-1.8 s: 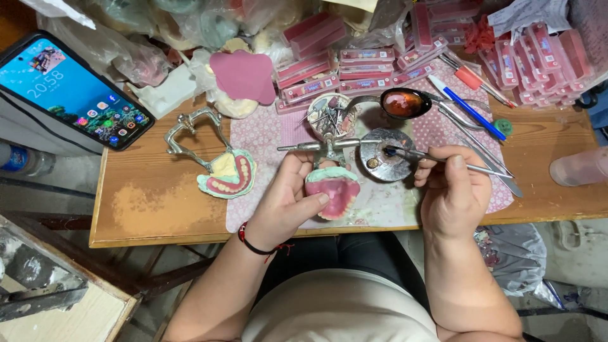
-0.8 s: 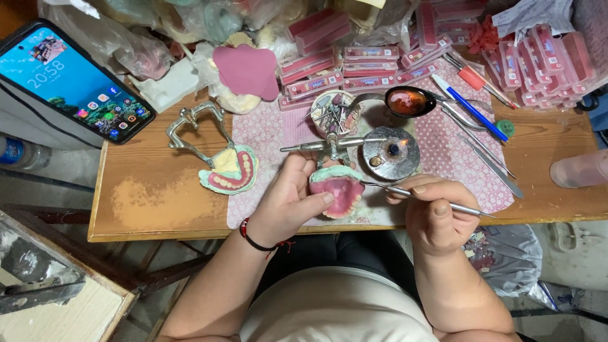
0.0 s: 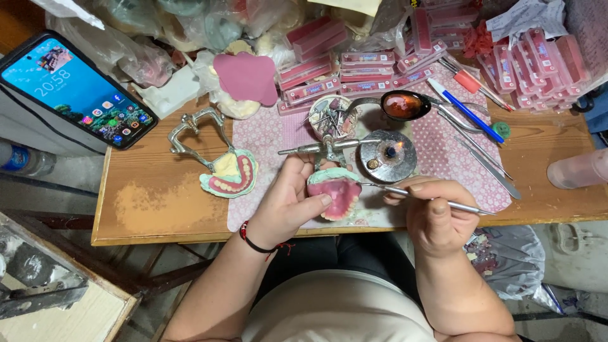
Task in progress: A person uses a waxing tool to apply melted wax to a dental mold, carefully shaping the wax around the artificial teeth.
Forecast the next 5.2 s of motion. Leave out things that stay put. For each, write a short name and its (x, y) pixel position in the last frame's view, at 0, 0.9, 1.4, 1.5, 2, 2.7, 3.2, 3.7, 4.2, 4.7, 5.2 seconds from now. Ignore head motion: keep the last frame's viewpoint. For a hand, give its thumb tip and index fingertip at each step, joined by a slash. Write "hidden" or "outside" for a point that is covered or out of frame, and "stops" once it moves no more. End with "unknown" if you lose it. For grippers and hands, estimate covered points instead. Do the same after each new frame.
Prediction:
upper wax denture mold on metal articulator arm: (333, 186) (334, 179) (335, 176) (334, 174) (338, 172) (339, 177) (340, 179) (340, 176) (337, 174) (329, 167) (329, 171)
metal waxing tool: (427, 199) (449, 154) (447, 155) (452, 154) (463, 126) (423, 188) (423, 193) (413, 192) (432, 175) (449, 154) (468, 128)
left hand: (326, 200)/(321, 159) (322, 201)/(318, 152) (342, 210)/(319, 158) (345, 210)/(319, 160) (346, 208)/(318, 166) (347, 210)/(323, 170) (347, 214)/(320, 173) (342, 216)/(317, 172) (337, 212)/(311, 164) (322, 186)/(316, 143) (341, 219)/(325, 151)
right hand: (436, 204)/(411, 194) (457, 150)/(438, 148) (453, 151)/(439, 148) (459, 150)/(446, 147) (470, 120)/(458, 120) (426, 188)/(412, 185) (427, 192)/(413, 187) (419, 193)/(404, 187) (446, 176)/(428, 169) (460, 149)/(442, 147) (479, 121)/(465, 122)

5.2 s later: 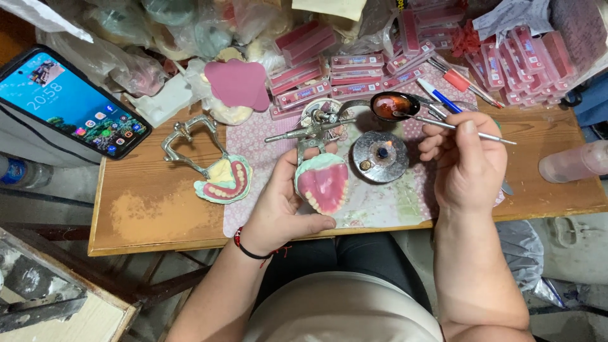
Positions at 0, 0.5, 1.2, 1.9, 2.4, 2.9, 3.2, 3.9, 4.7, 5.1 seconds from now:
upper wax denture mold on metal articulator arm: (321, 175) (325, 181) (327, 185) (327, 185) (327, 184) (323, 177) (321, 175) (322, 175) (324, 178) (328, 182)
metal waxing tool: (456, 128) (454, 141) (391, 192) (401, 190) (416, 185) (435, 155) (441, 157) (444, 159) (430, 179) (393, 201)
left hand: (334, 222)/(316, 156) (333, 227)/(324, 160) (334, 228)/(328, 165) (334, 233)/(328, 166) (333, 232)/(325, 165) (334, 225)/(319, 156) (335, 220)/(319, 153) (335, 219)/(320, 155) stops
right hand: (466, 121)/(453, 122) (467, 133)/(452, 136) (401, 192)/(390, 189) (409, 190)/(393, 188) (424, 186)/(408, 183) (442, 148)/(430, 151) (446, 148)/(432, 151) (449, 148)/(435, 151) (437, 174)/(422, 169) (385, 206)/(372, 199)

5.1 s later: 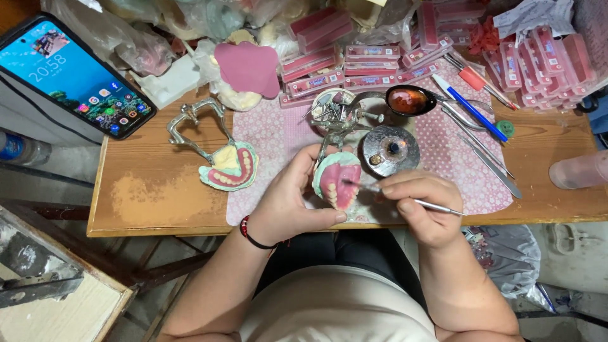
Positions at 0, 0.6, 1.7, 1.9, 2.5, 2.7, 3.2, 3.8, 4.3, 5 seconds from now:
upper wax denture mold on metal articulator arm: (337, 174) (337, 174) (334, 172) (334, 170) (326, 163) (326, 165) (329, 168) (337, 186) (357, 192) (354, 179)
metal waxing tool: (404, 197) (410, 196) (435, 177) (459, 161) (457, 159) (462, 169) (467, 167) (465, 125) (463, 167) (438, 204)
left hand: (338, 217)/(330, 149) (338, 218)/(332, 153) (338, 218)/(330, 149) (339, 216)/(326, 150) (335, 206)/(314, 141) (336, 209)/(309, 142) (334, 205)/(318, 131) (357, 234)/(330, 152) (379, 228)/(318, 186) (376, 206)/(324, 168)
right hand: (395, 202)/(382, 194) (398, 201)/(386, 191) (437, 179)/(422, 171) (469, 158)/(448, 151) (468, 154)/(452, 152) (477, 159)/(458, 162) (484, 158)/(465, 160) (472, 118)/(459, 118) (486, 164)/(465, 164) (442, 207)/(431, 198)

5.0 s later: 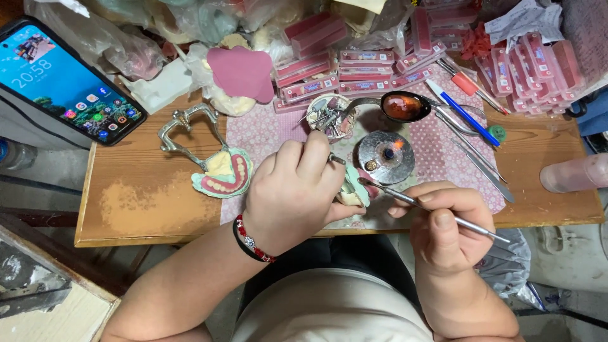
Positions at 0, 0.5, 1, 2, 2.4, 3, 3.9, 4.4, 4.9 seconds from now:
metal waxing tool: (435, 210) (424, 238) (486, 156) (437, 200) (432, 228) (415, 209) (439, 221) (466, 133) (448, 182)
left hand: (372, 211)/(320, 174) (349, 215)/(322, 176) (364, 213)/(317, 173) (371, 212)/(317, 170) (372, 209)/(315, 167) (371, 211)/(318, 169) (372, 205)/(321, 155) (368, 206)/(319, 158) (365, 207)/(323, 155)
right hand: (439, 213)/(428, 204) (419, 239)/(408, 226) (481, 141)/(473, 142) (440, 202)/(427, 193) (434, 231)/(420, 219) (406, 211)/(397, 193) (446, 228)/(428, 215) (474, 123)/(455, 126) (467, 182)/(444, 177)

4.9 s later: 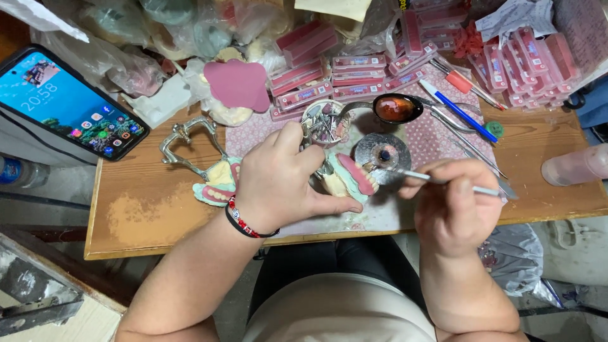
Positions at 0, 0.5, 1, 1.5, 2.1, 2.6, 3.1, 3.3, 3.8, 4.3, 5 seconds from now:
upper wax denture mold on metal articulator arm: (346, 178) (344, 178) (345, 177) (344, 177) (347, 178) (345, 175) (344, 174) (343, 172) (345, 173) (359, 175) (361, 183)
metal waxing tool: (439, 181) (422, 217) (428, 221) (422, 216) (459, 133) (462, 167) (429, 229) (429, 232) (416, 179) (414, 185) (415, 188)
left hand: (361, 209)/(317, 160) (358, 205)/(310, 168) (358, 205)/(307, 170) (357, 208)/(307, 171) (356, 209)/(308, 178) (355, 204)/(313, 176) (355, 201)/(311, 173) (353, 198)/(314, 171) (354, 202)/(311, 173) (358, 224)/(327, 156) (348, 201)/(351, 162)
right hand: (457, 179)/(435, 176) (422, 221)/(407, 210) (430, 226)/(416, 213) (424, 224)/(406, 207) (469, 125)/(450, 126) (472, 163)/(450, 160) (422, 228)/(403, 215) (426, 233)/(405, 220) (364, 228)/(400, 189) (363, 211)/(408, 198) (365, 220)/(410, 203)

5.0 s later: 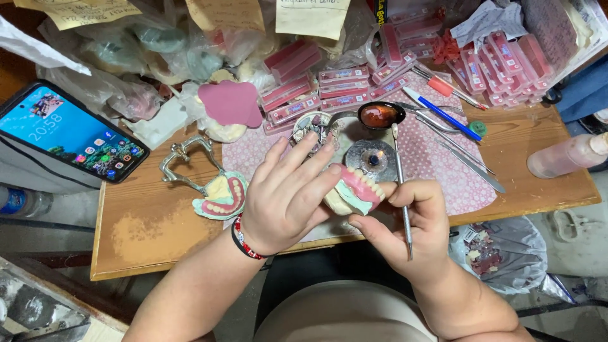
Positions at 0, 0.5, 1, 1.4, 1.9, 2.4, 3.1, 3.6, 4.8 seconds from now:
metal waxing tool: (402, 191) (451, 144) (436, 136) (441, 167) (428, 224) (441, 224) (444, 206) (422, 218) (424, 193)
left hand: (337, 207)/(337, 170) (329, 194)/(328, 169) (332, 190)/(329, 167) (335, 187)/(334, 168) (341, 196)/(336, 166) stops
right hand: (357, 225)/(398, 205) (443, 142)/(439, 120) (437, 130)/(421, 126) (453, 164)/(433, 163) (425, 226)/(408, 216) (433, 226)/(419, 215) (447, 213)/(432, 201) (422, 223)/(406, 209) (431, 197)/(415, 187)

